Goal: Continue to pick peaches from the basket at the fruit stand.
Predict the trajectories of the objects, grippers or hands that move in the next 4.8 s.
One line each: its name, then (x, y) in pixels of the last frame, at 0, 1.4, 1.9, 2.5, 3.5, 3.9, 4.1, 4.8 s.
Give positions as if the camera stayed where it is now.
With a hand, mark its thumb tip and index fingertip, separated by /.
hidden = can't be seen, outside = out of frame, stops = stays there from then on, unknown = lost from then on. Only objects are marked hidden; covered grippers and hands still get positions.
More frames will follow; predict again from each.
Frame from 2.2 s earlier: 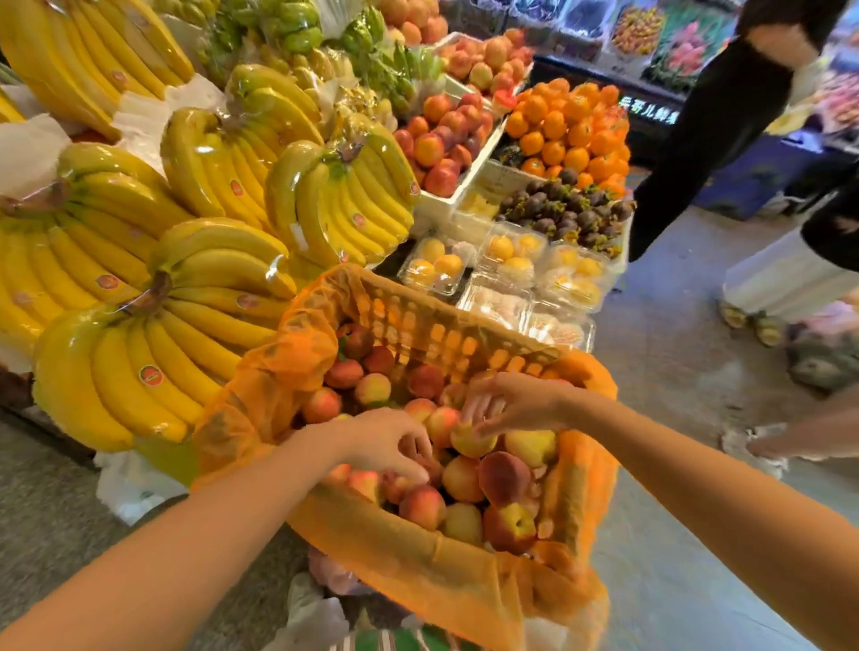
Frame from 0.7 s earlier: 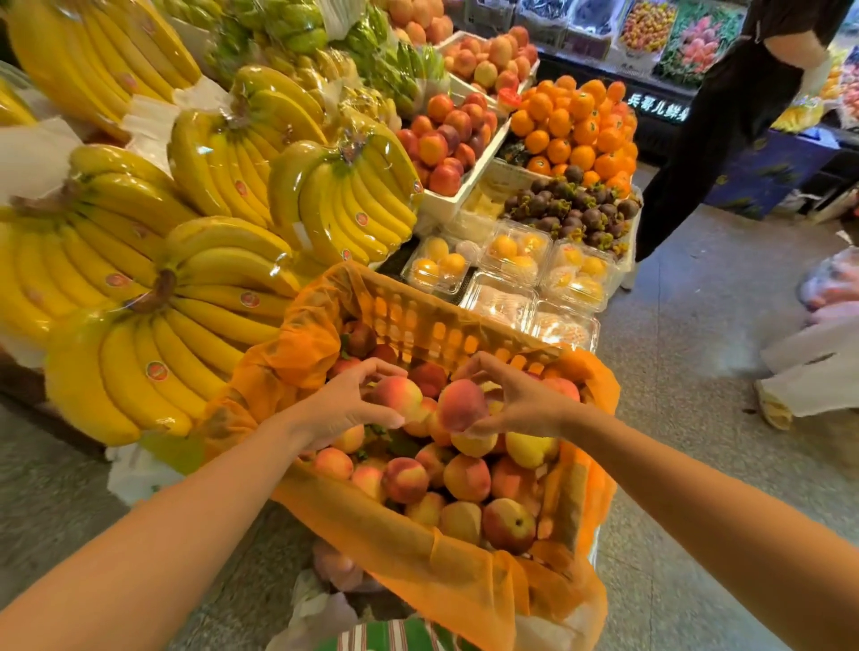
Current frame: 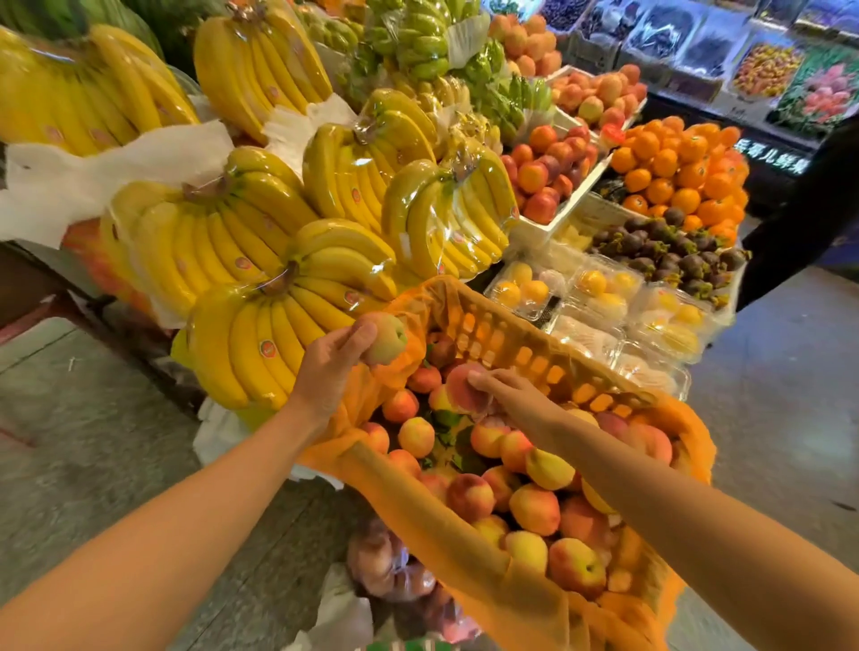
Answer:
red and yellow peach: (384, 338) (430, 372) (435, 387) (423, 387) stops
dark red peach: (468, 387) (393, 416) stops
pink-red peach: (470, 497) (470, 497) (470, 497) (470, 497) (471, 496) (480, 451) (476, 431) (452, 383)
small yellow peach: (550, 467) (550, 467) (550, 467) (550, 467) (543, 463) (549, 441) (546, 433) (511, 405)
left hand: (374, 325)/(386, 332) (432, 387)/(421, 350) (392, 378)/(399, 356) (391, 380)/(398, 362) (474, 516)/(476, 475) (484, 457)/(487, 434) (482, 430)/(481, 408) (456, 380)/(455, 371)
right hand: (469, 374)/(465, 384) (437, 375)/(429, 361) (425, 397)/(441, 370) (434, 402)/(433, 369) (547, 486)/(533, 439) (540, 456)/(531, 415) (538, 445)/(530, 406) (503, 412)/(505, 386)

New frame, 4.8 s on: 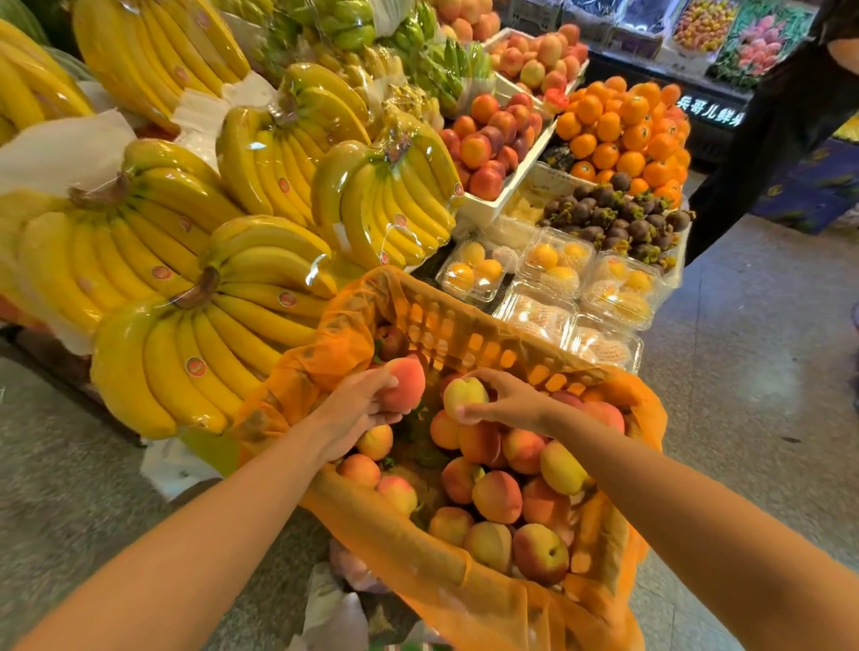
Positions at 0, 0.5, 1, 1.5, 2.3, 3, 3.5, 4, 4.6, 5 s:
pink-red peach: (400, 384) (394, 381) (395, 386) (357, 385) (371, 397) (351, 456) stops
small yellow peach: (464, 399) (449, 391) (455, 379) (423, 425) (409, 457) stops
pale yellow peach: hidden hidden hidden hidden hidden (460, 399) (460, 399) (470, 402) (467, 402) (449, 383)
pink-orange peach: (601, 417) (601, 417) (601, 417) (601, 417) (601, 417) (601, 417) (601, 417) (588, 419) (579, 426) (517, 391)
left hand: (403, 380)/(403, 370) (396, 379)/(398, 368) (414, 406)/(408, 359) (372, 393)/(353, 357) (388, 418)/(367, 372) (324, 406)/(336, 392) (347, 397)/(357, 387) (481, 437)/(488, 405) (478, 412)/(479, 378) (460, 372)/(460, 364)
right hand: (457, 407)/(459, 378) (439, 403)/(441, 372) (446, 404)/(452, 357) (416, 436)/(418, 401) (393, 376)/(386, 374) (337, 473)/(344, 432) (384, 445)/(376, 426) (573, 433)/(561, 401) (577, 444)/(560, 399) (515, 387)/(511, 364)

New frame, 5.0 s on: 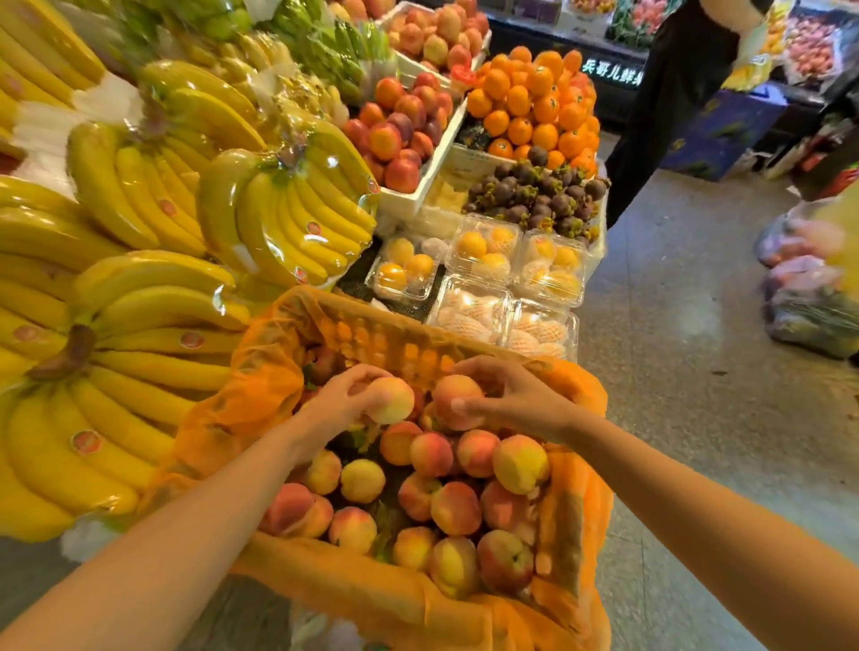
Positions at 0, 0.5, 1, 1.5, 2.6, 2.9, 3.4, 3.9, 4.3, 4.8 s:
pale yellow peach: (389, 399) (307, 387) (307, 406) (337, 404) (367, 386) stops
pink-orange peach: (456, 400) (372, 424) (355, 441) stops
left hand: (394, 392)/(395, 381) (295, 387)/(292, 372) (296, 406)/(283, 389) (330, 405)/(311, 393) (262, 410)/(253, 362) (289, 412)/(291, 381) (295, 417)/(301, 396) (378, 449)/(383, 438) (432, 467)/(435, 424) (437, 473)/(442, 426)
right hand: (451, 401)/(445, 375) (360, 441)/(364, 403) (352, 450)/(353, 416) (330, 433)/(318, 390) (342, 407)/(367, 370) (360, 421)/(377, 373) (372, 411)/(386, 385) (425, 455)/(417, 435) (495, 449)/(485, 415) (522, 485)/(484, 436)

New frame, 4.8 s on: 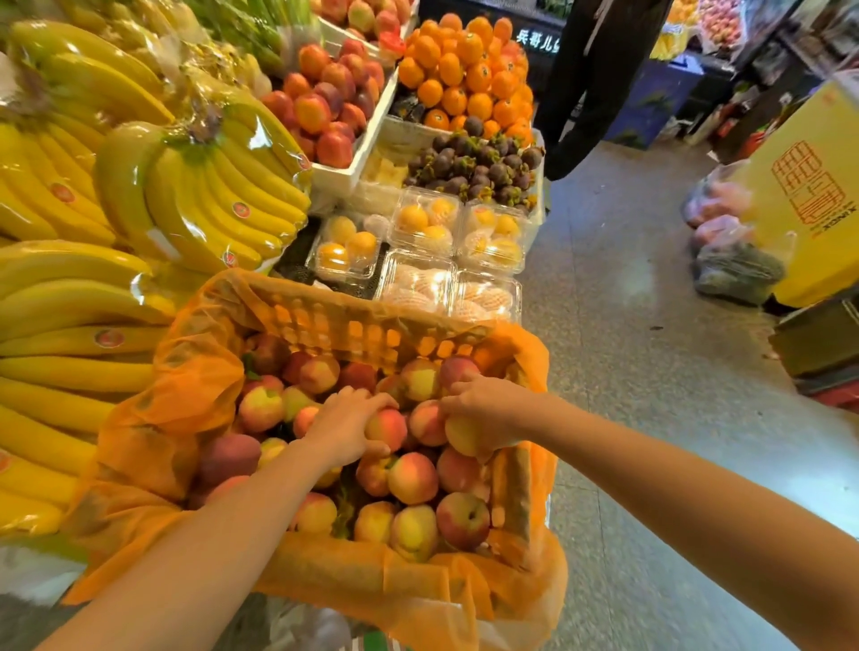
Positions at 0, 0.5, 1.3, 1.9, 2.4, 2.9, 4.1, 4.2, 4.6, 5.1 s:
red-orange peach: (385, 430) (341, 429) (296, 470) (289, 466) (285, 467) stops
large yellow-green peach: (468, 431) (448, 432) (357, 439) (315, 384) (278, 372) (278, 365) stops
yellow blushed peach: hidden (386, 431) (386, 431) (386, 431) (386, 431) (386, 431) (364, 423) (349, 421) (231, 391) (113, 427)
orange-pink peach: (412, 478) (412, 478) (412, 478) (412, 478) (412, 478) (412, 478) (402, 461) (396, 446) (316, 399) (193, 476)
left hand: (395, 445)/(397, 400) (353, 455)/(348, 407) (300, 492)/(302, 428) (288, 464)/(289, 422) (280, 472)/(284, 431) (296, 451)/(301, 427) (376, 450)/(381, 401) (362, 446)/(364, 398) (262, 407)/(234, 359) (148, 435)/(113, 394)
right hand: (477, 446)/(438, 404) (450, 450)/(424, 403) (362, 445)/(346, 411) (312, 397)/(314, 358) (273, 371)/(283, 341) (306, 393)/(305, 365) (409, 465)/(395, 427) (403, 450)/(391, 415) (323, 408)/(327, 374) (199, 482)/(203, 434)

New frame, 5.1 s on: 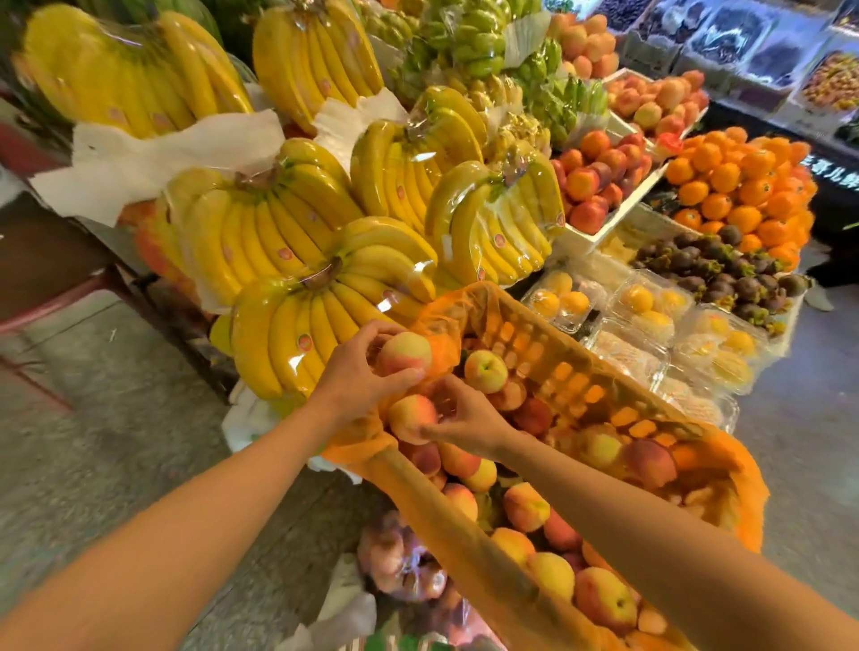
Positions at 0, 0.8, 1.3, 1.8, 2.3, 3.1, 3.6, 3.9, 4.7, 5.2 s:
yellow blushed peach: (404, 356) (445, 381) (461, 411) (469, 410) stops
greenish yellow peach: (550, 576) (550, 576) (550, 576) (550, 576) (550, 576) (546, 579) (534, 467) (500, 396) (420, 337) (447, 336)
large red and green peach: (605, 599) (605, 599) (605, 599) (605, 599) (605, 599) (596, 601) (585, 526) (554, 425) (453, 365) (449, 371)
left hand: (424, 372)/(407, 334) (449, 403)/(441, 355) (416, 382)/(425, 348) (434, 378)/(444, 361) (529, 542)/(531, 510) (546, 595)/(557, 552) (544, 491)/(549, 453) (517, 419)/(507, 371) (429, 345)/(421, 320) (458, 339)/(443, 320)
right hand: (414, 425)/(425, 392) (442, 384)/(448, 366) (453, 424)/(461, 384) (478, 420)/(482, 387) (607, 573)/(578, 550) (612, 584)/(587, 566) (597, 539)/(578, 493) (562, 441)/(561, 407) (450, 372)/(461, 345) (464, 362)/(471, 314)

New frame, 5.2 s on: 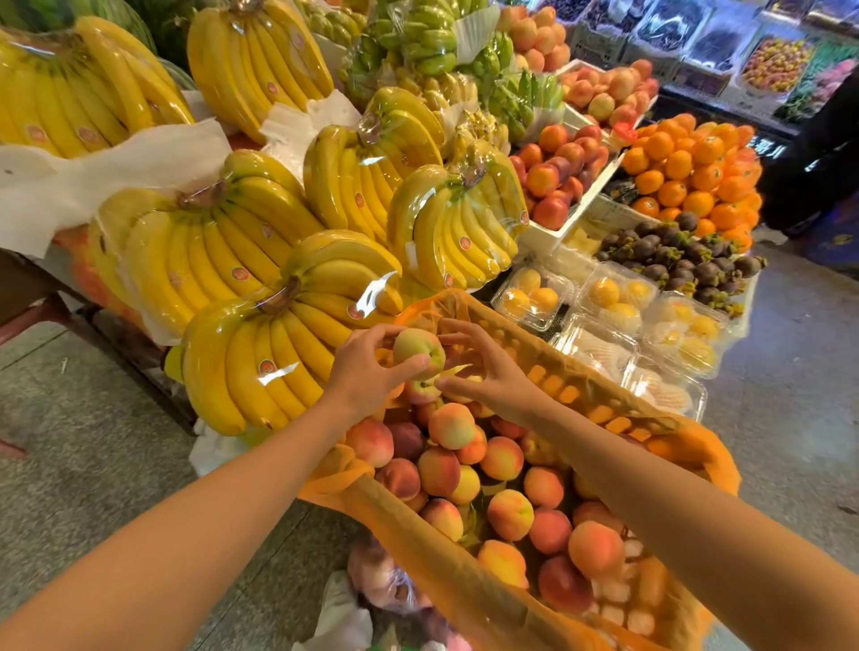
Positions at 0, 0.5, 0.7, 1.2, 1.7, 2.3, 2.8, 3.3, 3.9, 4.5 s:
greenish yellow peach: (417, 352) (460, 352) (450, 341) stops
large red and green peach: (423, 388) (423, 388) (423, 388) (423, 388) (461, 381) (423, 380) stops
yellow-orange peach: (510, 514) (510, 514) (510, 514) (510, 514) (510, 514) (510, 514) (506, 518) (518, 459) (393, 366) (362, 377)
large orange peach: (596, 549) (596, 549) (596, 549) (596, 549) (596, 549) (586, 552) (580, 537) (573, 480) (450, 409) (411, 416)
left hand: (428, 356)/(411, 335) (423, 348)/(418, 324) (417, 346)/(415, 324) (416, 351)/(419, 316) (477, 382)/(480, 373) (515, 526)/(535, 496) (508, 527)/(541, 491) (534, 485)/(537, 443) (410, 383)/(386, 344) (372, 394)/(354, 353)
right hand: (436, 378)/(440, 327) (447, 367)/(465, 331) (438, 351)/(462, 322) (447, 344)/(472, 325) (491, 401)/(493, 386) (609, 559)/(571, 519) (596, 552)/(564, 502) (583, 493)/(567, 448) (451, 427)/(452, 386) (407, 442)/(414, 395)

